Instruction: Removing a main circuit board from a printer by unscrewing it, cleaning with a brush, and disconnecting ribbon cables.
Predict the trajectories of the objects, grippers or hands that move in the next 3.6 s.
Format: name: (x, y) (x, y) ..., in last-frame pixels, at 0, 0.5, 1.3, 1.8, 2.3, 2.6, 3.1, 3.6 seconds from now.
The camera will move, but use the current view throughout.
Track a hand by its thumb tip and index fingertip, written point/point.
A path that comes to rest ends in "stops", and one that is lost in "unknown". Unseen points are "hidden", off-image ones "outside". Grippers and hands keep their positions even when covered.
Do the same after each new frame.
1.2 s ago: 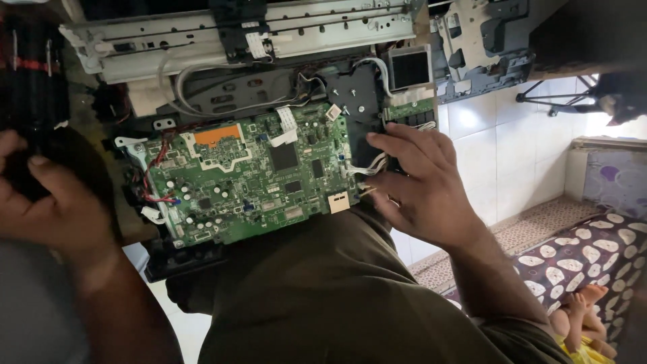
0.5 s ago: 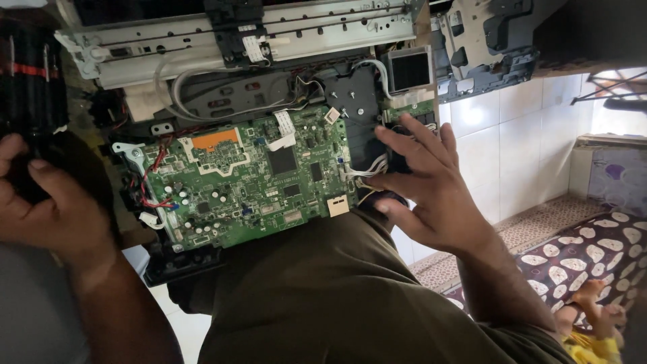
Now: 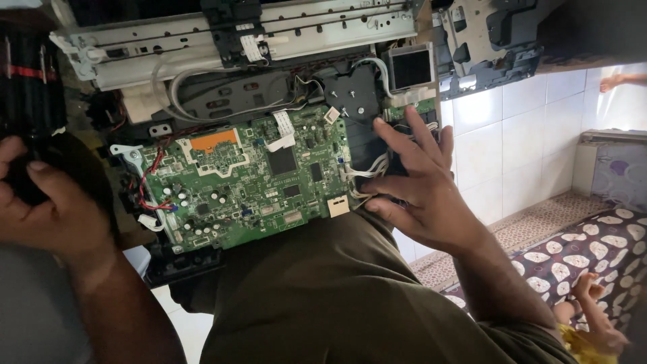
thin yellowish wires with blue connector: (364, 197) (367, 186) (363, 162) (364, 160) (359, 155) (357, 145) (350, 162) (360, 157)
right hand: (368, 201)/(364, 197) (365, 181)/(381, 188) (366, 162)/(370, 161) (375, 169)/(372, 165) (364, 180)/(358, 168) (363, 155)/(360, 153) (360, 169)/(360, 157) (369, 162)/(362, 155)

